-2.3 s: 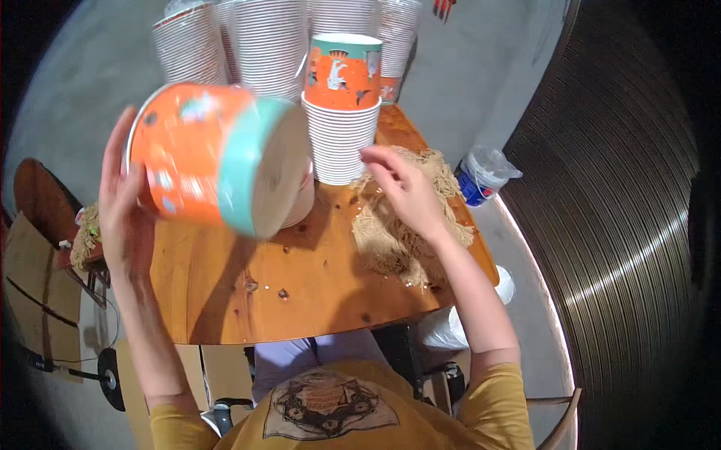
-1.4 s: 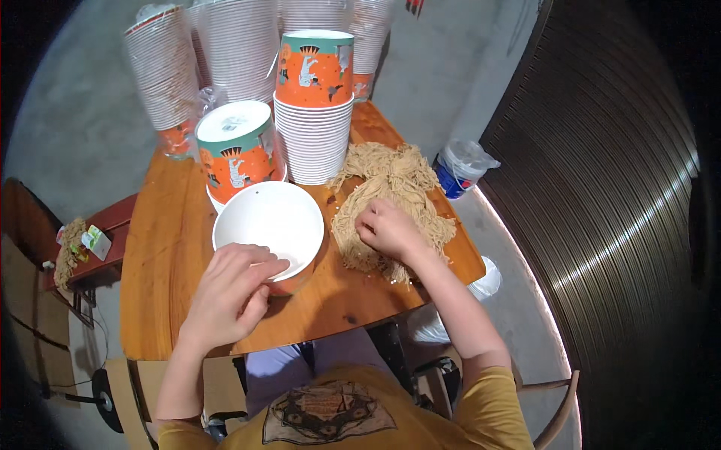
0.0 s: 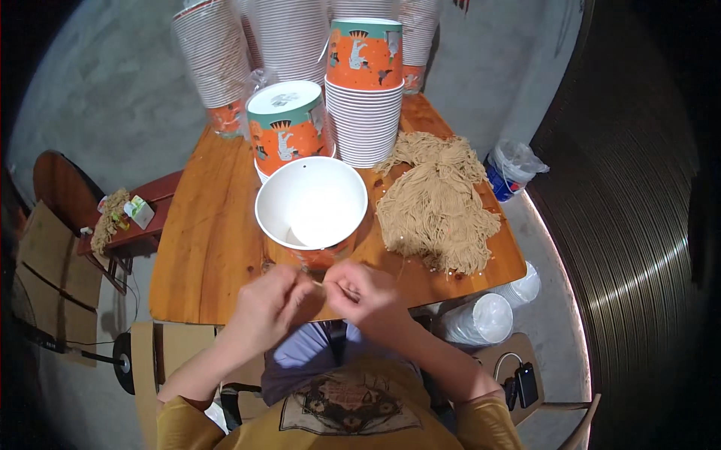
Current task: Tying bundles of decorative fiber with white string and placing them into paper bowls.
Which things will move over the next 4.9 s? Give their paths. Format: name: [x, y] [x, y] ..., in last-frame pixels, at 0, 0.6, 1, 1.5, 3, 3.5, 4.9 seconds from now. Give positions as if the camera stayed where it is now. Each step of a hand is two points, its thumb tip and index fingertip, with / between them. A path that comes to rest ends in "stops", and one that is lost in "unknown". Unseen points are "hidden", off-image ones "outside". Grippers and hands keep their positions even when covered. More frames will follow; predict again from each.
strand of tan twine: [318, 283] [338, 253] [400, 281] [400, 287] [333, 246] [328, 224] [362, 221]
left hand: [309, 289]/[298, 284] [315, 263]/[331, 239] [320, 295]/[331, 275] [331, 310]/[317, 305] [331, 234]/[326, 236] [321, 214]/[315, 213] [361, 216]/[365, 224]
right hand: [327, 288]/[332, 283] [340, 258]/[349, 256] [333, 285]/[339, 284] [332, 306]/[337, 304] [340, 248]/[343, 246] [344, 226]/[348, 217] [361, 186]/[349, 187]

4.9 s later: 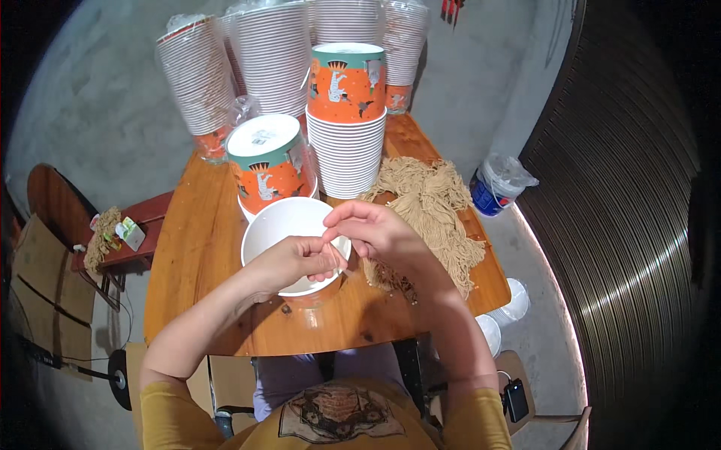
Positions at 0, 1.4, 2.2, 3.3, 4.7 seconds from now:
left hand: [339, 258]/[343, 263] [331, 262]/[339, 245] [334, 262]/[328, 261] [344, 267]/[353, 238] [335, 269]/[338, 264]
right hand: [337, 230]/[326, 229] [344, 265]/[349, 255] [345, 270]/[350, 266] [359, 269]/[361, 259] [354, 281]/[358, 274]

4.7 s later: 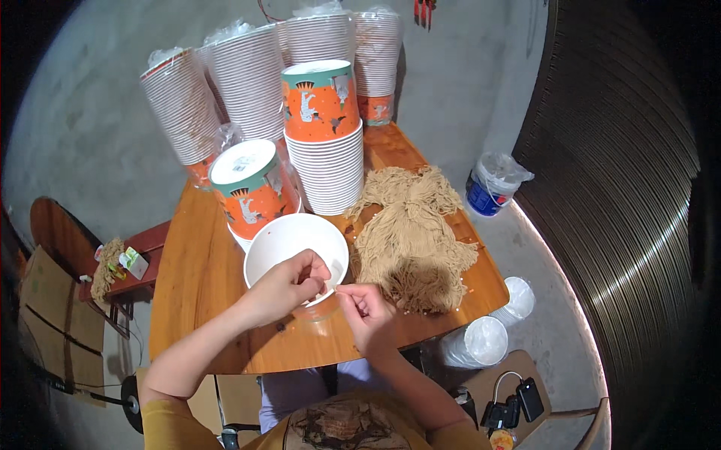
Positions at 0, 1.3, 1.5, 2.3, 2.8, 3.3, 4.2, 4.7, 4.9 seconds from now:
orange and teal paper bowl with white inside: [296, 262] [274, 264] [275, 263] [275, 264] [273, 264] [273, 264] [281, 263] stops
strand of tan twine: [331, 289] [313, 291] [312, 291] [312, 290] [312, 293] [308, 296] [335, 309] [329, 312] [325, 308]
left hand: [321, 284]/[324, 279] [300, 285]/[299, 280] [295, 285]/[295, 279] [301, 289]/[301, 286] [301, 284]/[296, 282] [299, 286]/[294, 282] [322, 312]/[324, 302] [313, 311]/[315, 302] [304, 311]/[304, 295]
right hand: [342, 294]/[344, 287] [322, 298]/[321, 296] [323, 297]/[320, 294] [323, 291]/[322, 286] [314, 304]/[323, 297] [314, 309]/[318, 302] [336, 315]/[344, 303] [343, 320]/[346, 314] [352, 313]/[352, 309]

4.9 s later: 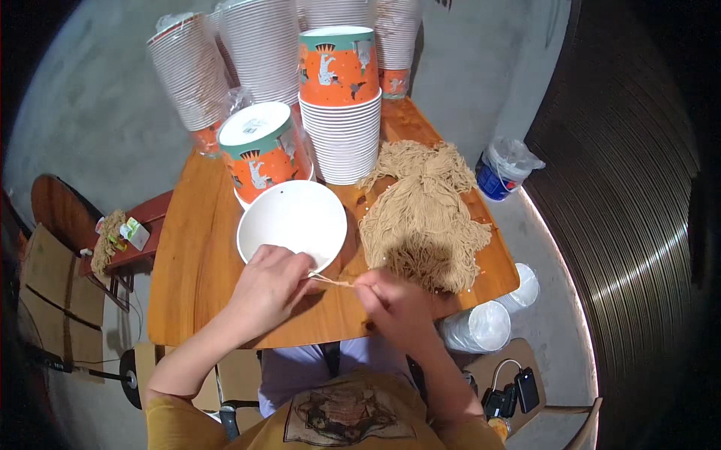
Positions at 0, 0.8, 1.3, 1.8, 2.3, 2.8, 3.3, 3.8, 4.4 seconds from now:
orange and teal paper bowl with white inside: [292, 231] [306, 247] [298, 238] [297, 235] [294, 234] [295, 258] [284, 243] stops
strand of tan twine: [336, 282] [288, 259] [293, 250] [293, 241] [287, 246] [274, 247] [338, 211] [347, 241] [333, 236]
left hand: [313, 285]/[313, 267] [285, 271]/[276, 273] [274, 298]/[272, 274] [286, 293]/[284, 272] [282, 298]/[280, 283] [246, 292]/[255, 288] [220, 232]/[225, 217] [353, 306]/[349, 282] [337, 278]/[333, 284]
right hand: [363, 289]/[364, 284] [295, 248]/[302, 243] [309, 223]/[314, 216] [307, 229]/[312, 221] [303, 239]/[302, 234] [296, 221]/[295, 220] [406, 207]/[389, 203] [376, 228]/[361, 218] [372, 267]/[366, 251]

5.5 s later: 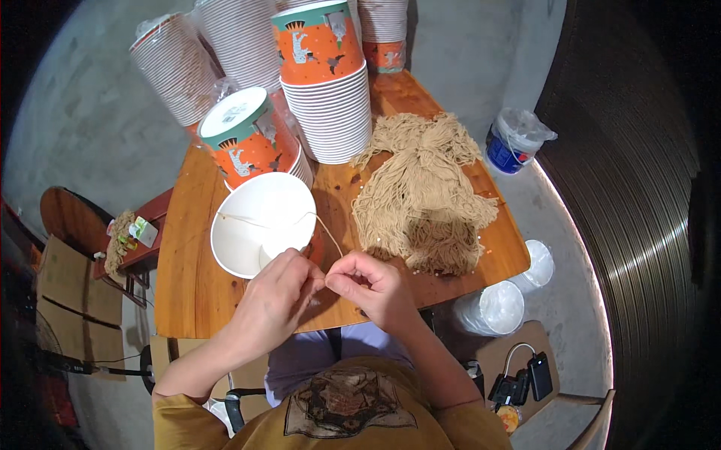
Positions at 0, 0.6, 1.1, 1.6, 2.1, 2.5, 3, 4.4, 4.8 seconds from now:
orange and teal paper bowl with white inside: [266, 227] [269, 224] [271, 223] [270, 222] [261, 220] [287, 235] stops
strand of tan twine: [318, 219] [315, 217] [313, 216] [312, 215] [309, 204] [308, 215] [321, 219] [345, 214] [353, 225]
left hand: [317, 287]/[311, 279] [295, 242]/[300, 234] [299, 238]/[304, 231] [303, 234]/[300, 234] [297, 221]/[297, 208] [311, 242]/[308, 213] [311, 242]/[314, 235] [338, 239]/[347, 237] [343, 237]/[349, 236]
right hand: [332, 280]/[332, 279] [321, 247]/[325, 243] [316, 244]/[322, 241] [313, 238]/[317, 235] [309, 229]/[310, 222] [311, 228]/[310, 233] [332, 243]/[337, 237] [353, 235]/[360, 231] [349, 259]/[357, 250]

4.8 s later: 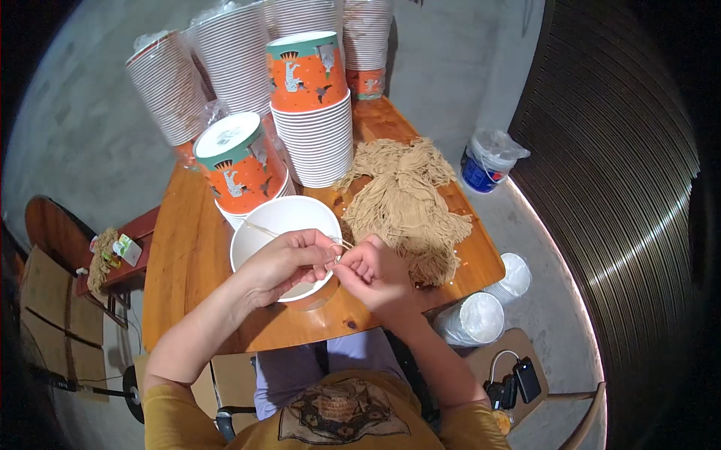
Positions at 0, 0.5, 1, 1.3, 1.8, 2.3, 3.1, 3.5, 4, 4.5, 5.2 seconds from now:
strand of tan twine: [340, 242] [341, 247] [277, 230] [338, 250] [333, 240] [339, 242] [341, 241] [343, 241] [345, 234] stops
left hand: [331, 253]/[336, 252] [329, 257]/[331, 245] [336, 259]/[337, 245] [333, 256]/[333, 242] [325, 250]/[330, 233] [329, 253]/[326, 249] [336, 252]/[335, 226] [338, 245]/[332, 218] [340, 245]/[333, 216] [340, 249]/[336, 225] [341, 248]/[334, 224]
right hand: [337, 273]/[345, 265] [342, 272]/[344, 266] [342, 260]/[346, 250] [342, 258]/[345, 253] [341, 256]/[349, 251] [338, 261]/[348, 256] [346, 253]/[349, 248] [347, 256]/[353, 245] [349, 252]/[353, 246] [348, 252]/[342, 256] [348, 245]/[345, 249]

